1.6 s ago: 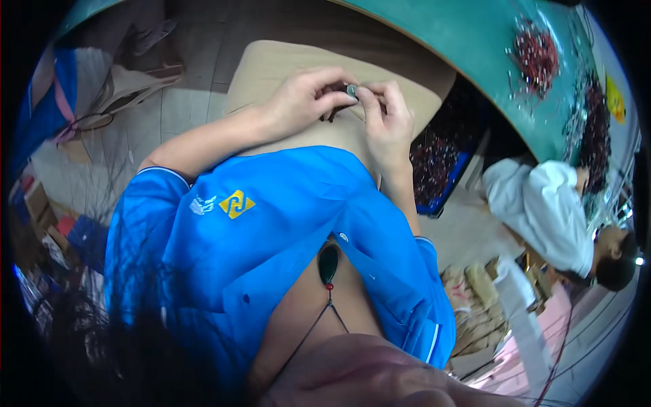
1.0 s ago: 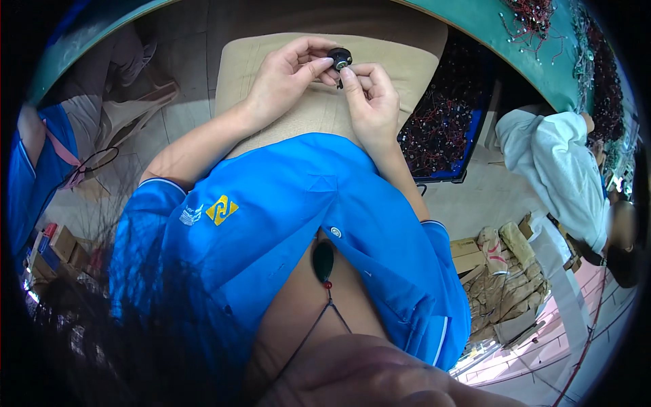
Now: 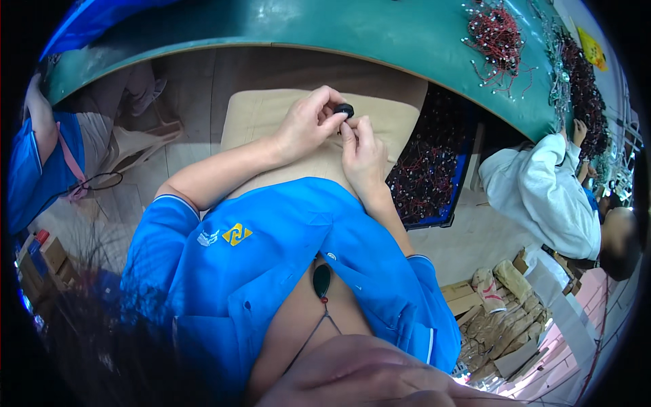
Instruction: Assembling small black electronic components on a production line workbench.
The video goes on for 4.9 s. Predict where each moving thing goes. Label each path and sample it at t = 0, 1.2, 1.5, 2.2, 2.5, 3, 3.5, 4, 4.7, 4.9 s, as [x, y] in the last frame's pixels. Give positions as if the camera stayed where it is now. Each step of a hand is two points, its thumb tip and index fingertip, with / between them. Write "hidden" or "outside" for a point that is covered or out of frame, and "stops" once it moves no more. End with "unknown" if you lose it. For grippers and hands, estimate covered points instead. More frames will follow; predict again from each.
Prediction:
black plastic ring housing: hidden outside [319, 94] [330, 134] [311, 109] [327, 114] [329, 114] [328, 116] [406, 123] hidden
small round wired component: hidden hidden hidden hidden [431, 66] [336, 116] [329, 118] hidden hidden hidden
left hand: [340, 121]/[343, 105] outside [301, 89]/[326, 74] [325, 143]/[339, 131] [313, 113]/[322, 101] [322, 119]/[334, 105] [321, 118]/[332, 99] [326, 125]/[332, 109] [333, 51]/[339, 35] outside
right hand: [346, 130]/[350, 132] [514, 101]/[514, 98] [515, 76]/[517, 77] [575, 98]/[573, 94] [420, 63]/[428, 52] [335, 125]/[339, 113] [331, 127]/[327, 127] [331, 130]/[330, 133] [403, 136]/[406, 138] [443, 154]/[450, 150]

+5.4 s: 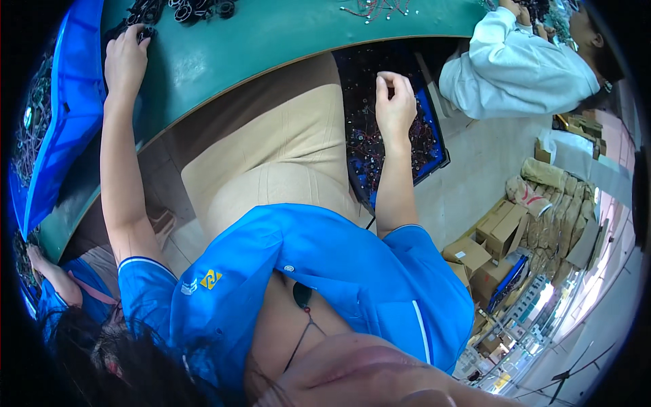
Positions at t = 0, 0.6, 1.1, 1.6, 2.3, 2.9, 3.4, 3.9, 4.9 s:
black plastic ring housing: [143, 36] [133, 38] [225, 134] [247, 152] [247, 149] [251, 145] [254, 148] [263, 136] hidden
left hand: [145, 37]/[140, 30] [144, 38]/[137, 25] [220, 137]/[225, 120] [246, 155]/[250, 141] [244, 155]/[247, 136] [255, 156]/[251, 136] [256, 157]/[255, 139] [254, 141]/[250, 125] [137, 48]/[136, 36]
right hand: [380, 82]/[381, 77] outside outside unknown

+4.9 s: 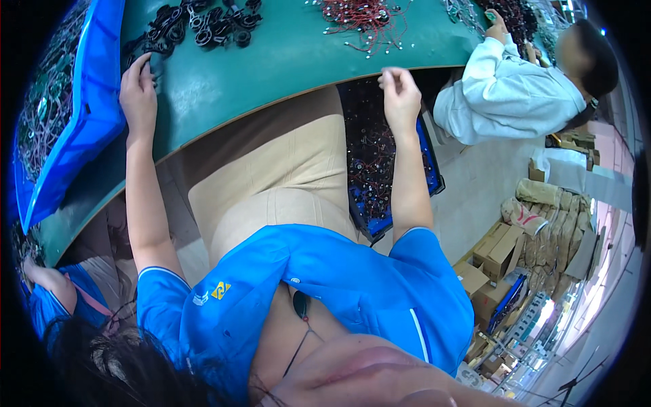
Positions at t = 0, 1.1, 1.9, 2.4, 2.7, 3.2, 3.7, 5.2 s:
black plastic ring housing: hidden [147, 66] outside [260, 172] [261, 181] [259, 179] [260, 179] [304, 158]
small round wired component: hidden hidden hidden [255, 162] [261, 170] [263, 180] hidden hidden
left hand: [149, 68]/[148, 55] [153, 60]/[151, 54] [146, 6]/outside [260, 169]/[262, 162] [256, 181]/[260, 173] [259, 184]/[261, 167] [264, 186]/[265, 166] [262, 159]/[262, 142]
right hand: [386, 78]/[383, 76] outside outside [263, 161]/[257, 163] [270, 182]/[272, 181] [270, 188]/[272, 188] [271, 189]/[272, 189] [316, 169]/[316, 165]

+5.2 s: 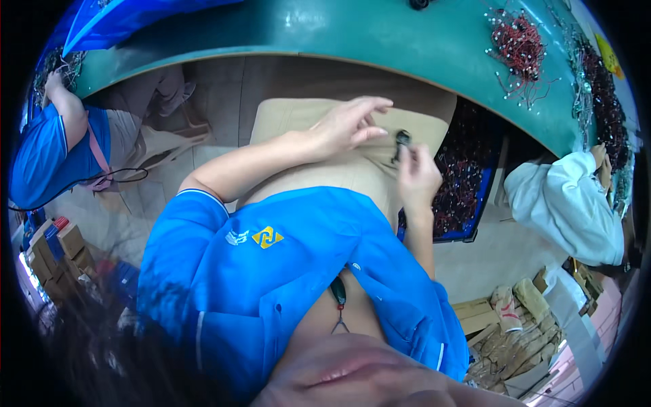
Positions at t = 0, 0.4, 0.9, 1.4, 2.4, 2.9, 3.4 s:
black plastic ring housing: hidden hidden outside [296, 12] [323, 4] stops
tangled bunch of red wired components: [518, 46] [518, 46] [518, 46] [518, 46] [549, 51] [553, 79] [539, 65]
left hand: [372, 116]/[383, 100] outside outside [284, 4]/outside outside outside [313, 0]/outside
right hand: [407, 156]/[409, 153] [477, 171]/[484, 165] [508, 121]/[509, 116] [540, 72]/[541, 77] [589, 55]/[591, 53] [604, 87]/[605, 92] [600, 86]/[599, 83]

